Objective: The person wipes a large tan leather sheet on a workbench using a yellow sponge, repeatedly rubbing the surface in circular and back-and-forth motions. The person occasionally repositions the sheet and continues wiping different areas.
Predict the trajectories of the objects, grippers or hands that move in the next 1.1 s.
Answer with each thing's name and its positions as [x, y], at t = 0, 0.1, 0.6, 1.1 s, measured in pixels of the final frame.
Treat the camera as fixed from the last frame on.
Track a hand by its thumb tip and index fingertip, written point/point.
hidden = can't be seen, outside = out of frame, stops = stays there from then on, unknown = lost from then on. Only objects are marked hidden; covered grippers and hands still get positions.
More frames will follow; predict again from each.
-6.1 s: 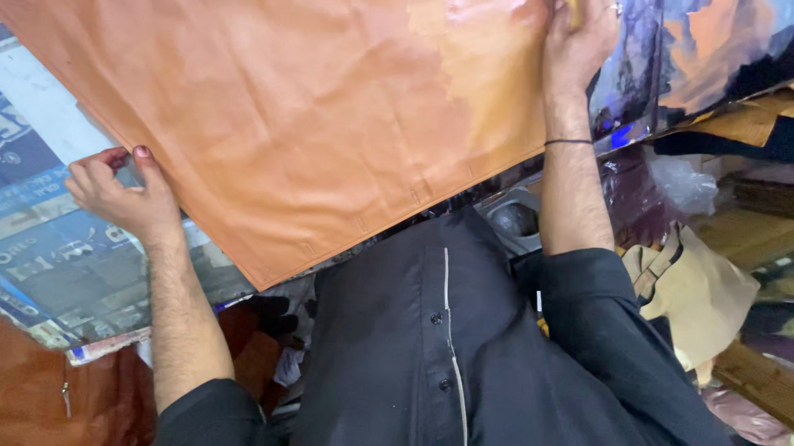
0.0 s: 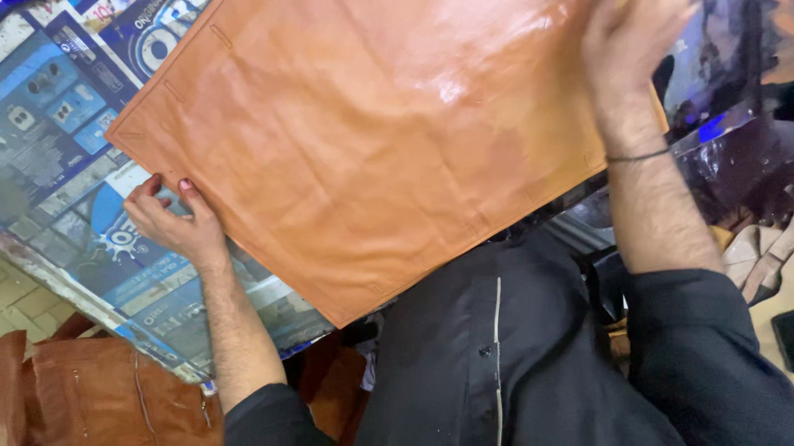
yellow sponge: hidden [470, 82] [450, 6] [544, 18]
right hand: [561, 24]/outside [529, 76]/[528, 57] [478, 23]/[463, 5] [553, 41]/[541, 23]

